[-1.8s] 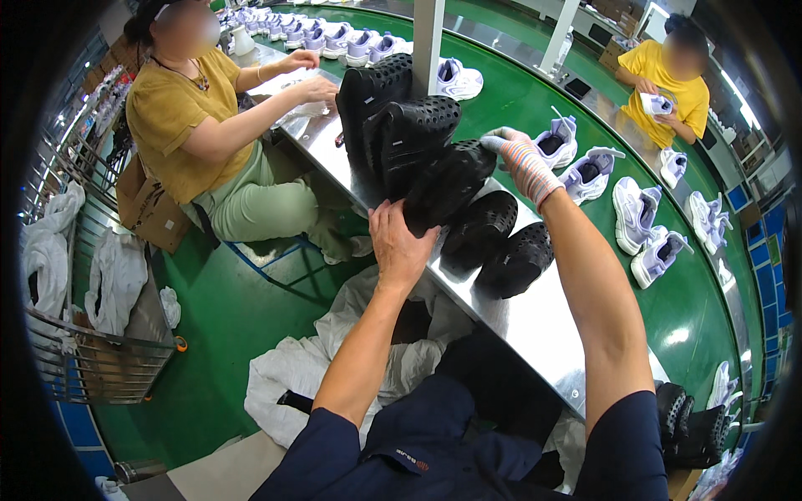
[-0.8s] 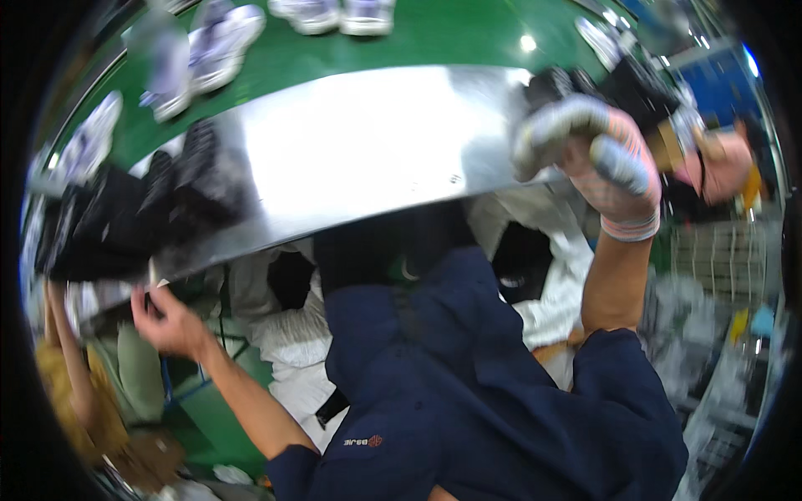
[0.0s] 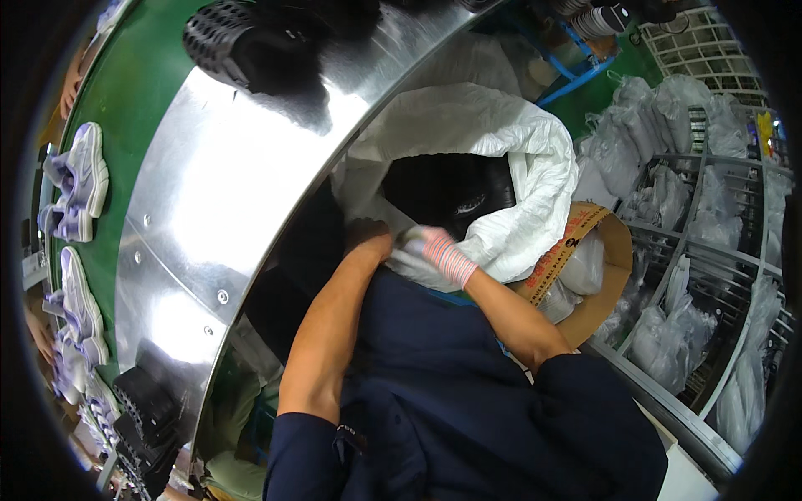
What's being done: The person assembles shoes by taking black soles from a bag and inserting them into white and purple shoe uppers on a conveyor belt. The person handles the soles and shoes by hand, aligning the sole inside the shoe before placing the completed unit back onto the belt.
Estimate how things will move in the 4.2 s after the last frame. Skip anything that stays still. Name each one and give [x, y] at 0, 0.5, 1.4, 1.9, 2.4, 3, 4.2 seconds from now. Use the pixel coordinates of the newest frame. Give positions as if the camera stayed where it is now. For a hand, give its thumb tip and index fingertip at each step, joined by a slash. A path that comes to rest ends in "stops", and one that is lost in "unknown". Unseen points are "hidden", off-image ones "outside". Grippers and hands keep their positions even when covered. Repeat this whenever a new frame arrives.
stack of black perforated shoe inserts: hidden hidden hidden hidden [490, 191] [265, 303] [129, 242]
left hand: [382, 240]/[381, 231] [370, 218]/[362, 196] [362, 206]/[349, 171] [371, 208]/[367, 192] [431, 184]/[417, 190] [156, 299]/[208, 174] [119, 322]/[95, 316]
right hand: [408, 247]/[403, 234] [410, 166]/[415, 153] [371, 154]/[371, 139] [409, 171]/[399, 150] [502, 211]/[495, 178] [326, 392]/[344, 240] [201, 207]/[181, 74]

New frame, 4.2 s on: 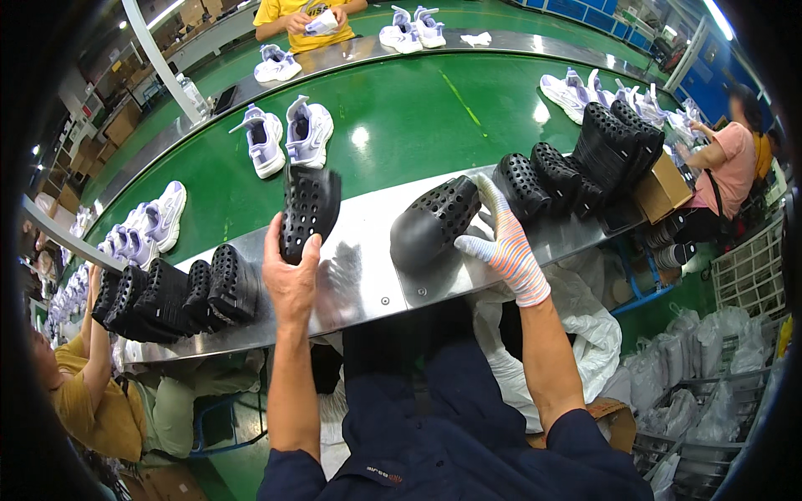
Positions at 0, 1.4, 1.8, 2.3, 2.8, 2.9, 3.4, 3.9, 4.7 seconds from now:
stack of black perforated shoe inserts: [436, 222] [630, 155] [592, 162] stops
black perforated shoe insert: [308, 210] [304, 228] [304, 228] [304, 228] [372, 238] [409, 243] stops
left hand: [319, 237]/[285, 213] [446, 231]/[435, 204] [438, 245]/[434, 226] [440, 250]/[437, 230] [349, 255]/[376, 211] [378, 258]/[411, 219] [368, 220]/[376, 201] [359, 225]/[372, 227] [363, 216]/[380, 213]
right hand: [457, 244]/[481, 178] [614, 185]/[647, 163] [577, 188]/[614, 176] [604, 203]/[636, 190] [472, 256]/[478, 231] [430, 262]/[445, 222] [434, 264]/[435, 230] [427, 263]/[441, 223] [419, 265]/[440, 224]

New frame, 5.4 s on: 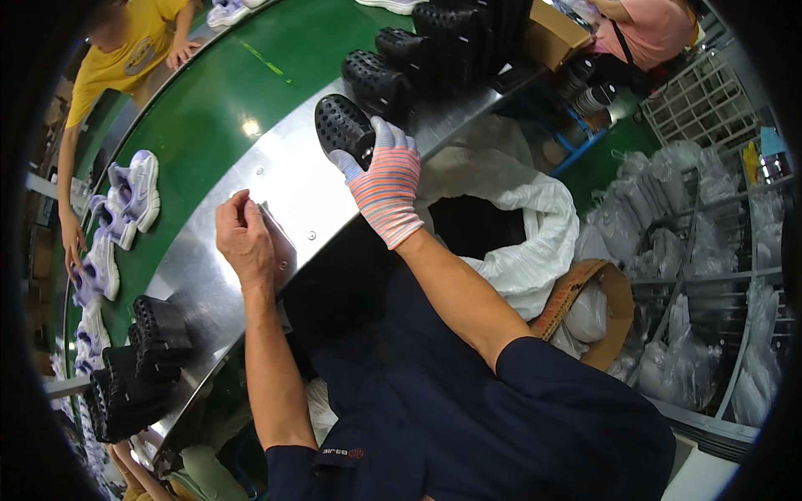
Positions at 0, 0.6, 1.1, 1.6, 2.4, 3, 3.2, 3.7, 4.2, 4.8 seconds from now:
stack of black perforated shoe inserts: hidden hidden hidden hidden [503, 240] [375, 299] [318, 312] [100, 406] [113, 385] [108, 386]
left hand: [248, 203]/[247, 194] [246, 206]/[245, 200] [244, 209]/[242, 204] [243, 210]/[242, 205] [278, 231]/[278, 215] [398, 339]/[359, 282] [357, 354]/[284, 308] [116, 401]/[101, 429] [120, 385]/[115, 408] [171, 396]/[153, 411]
right hand: [332, 159]/[376, 118] [470, 326]/[474, 321] [476, 252]/[488, 243] [480, 243]/[482, 253] [510, 251]/[509, 253] [405, 270]/[395, 258] [337, 271]/[330, 246] [251, 287]/[244, 271] [268, 287]/[257, 278] [249, 414]/[226, 425]

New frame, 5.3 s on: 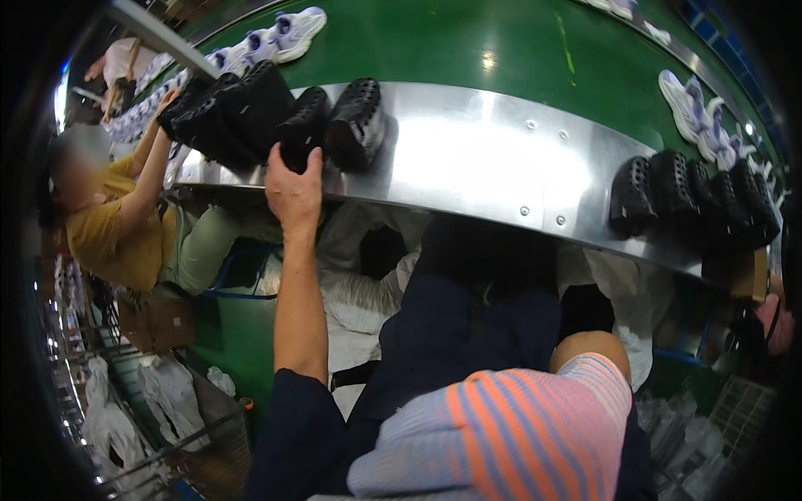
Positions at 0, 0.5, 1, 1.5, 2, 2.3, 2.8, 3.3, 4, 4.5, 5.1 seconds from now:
left hand: [320, 149]/[280, 145] [333, 145]/[289, 135] [268, 169]/[243, 167] [252, 138]/[238, 144] [265, 154]/[254, 152] [380, 171]/[386, 156] [469, 203]/[475, 181] [560, 227]/[570, 206] [565, 233]/[578, 215] [577, 214]/[588, 176] [535, 169]/[540, 155]
right hand: [432, 457]/[373, 439] [364, 140]/[382, 85] [505, 189]/[521, 162] [509, 192]/[517, 172] [507, 194]/[516, 180] [473, 192]/[485, 171] [698, 256]/[718, 271] [695, 235]/[701, 248] [667, 226]/[674, 245] [617, 214]/[652, 211] [702, 128]/[711, 116]

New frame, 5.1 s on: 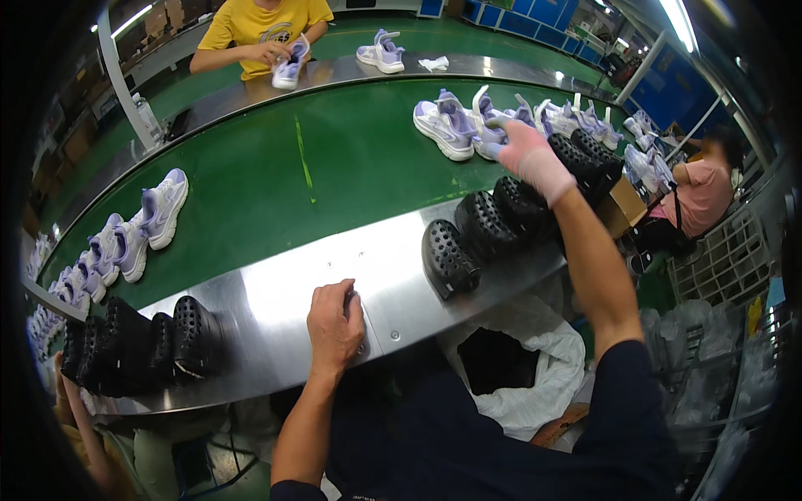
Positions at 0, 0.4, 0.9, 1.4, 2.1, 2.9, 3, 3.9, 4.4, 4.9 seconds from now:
white and purple sneaker: [445, 125] [440, 128] [307, 177] [282, 299] [282, 299] [282, 299] [282, 299] [282, 299] [292, 323] [297, 315]
white and purple sneaker: [486, 127] [479, 126] [364, 157] [348, 297] stops
black perforated shoe insert: hidden hidden hidden [480, 219] [451, 243] [445, 349] [445, 349] [412, 341] [332, 311] [311, 295]
left hand: [353, 299]/[351, 285] [355, 306]/[354, 290] [339, 284]/[294, 252] [300, 354]/[280, 335] [389, 340]/[385, 323] [427, 333]/[415, 280] [425, 332]/[416, 281] [276, 291]/[247, 281] [271, 285]/[269, 280] [289, 274]/[294, 267]
right hand: [485, 145]/[490, 125] [470, 151]/[469, 134] [347, 206]/[359, 192] [469, 276]/[500, 255] [466, 262]/[485, 247] [452, 383]/[469, 344] [451, 384]/[469, 344] [433, 363]/[446, 351] [333, 309]/[357, 297] [299, 304]/[300, 298]

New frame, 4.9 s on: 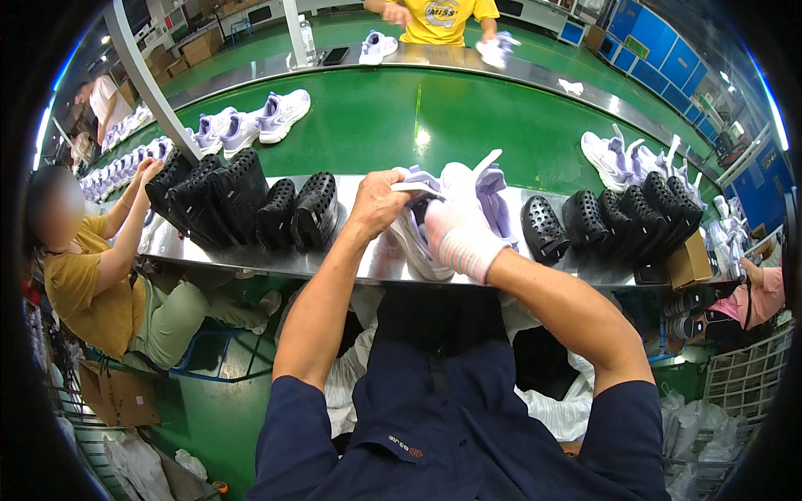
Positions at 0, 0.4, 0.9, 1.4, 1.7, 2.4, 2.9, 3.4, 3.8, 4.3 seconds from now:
white and purple sneaker: [416, 225] [423, 212] [413, 212] [410, 207] [441, 196] stops
white and purple sneaker: [484, 203] [484, 203] [484, 203] [484, 203] [484, 203] [484, 203] [490, 225] [523, 239] [512, 223] [495, 212]
black perforated shoe insert: [437, 213] [426, 203] [417, 200] [403, 194] [425, 197] stops
black perforated shoe insert: hidden hidden hidden [654, 203] [649, 208] [550, 270] [521, 213] [529, 210] [520, 211] [500, 201]
left hand: [426, 189]/[430, 187] [418, 205]/[393, 171] [403, 215]/[394, 201] [400, 203]/[380, 189] [469, 238]/[469, 227] [547, 253]/[532, 210] [476, 181]/[470, 182] [503, 195]/[499, 196] [509, 220]/[488, 176] [481, 206]/[473, 198]
right hand: [422, 218]/[422, 216] [439, 210]/[452, 193] [431, 201]/[433, 201] [477, 199]/[483, 192] [647, 219]/[662, 218] [558, 304]/[549, 286] [529, 225]/[540, 227] [524, 215]/[529, 218] [524, 225]/[532, 221] [508, 207]/[508, 208]

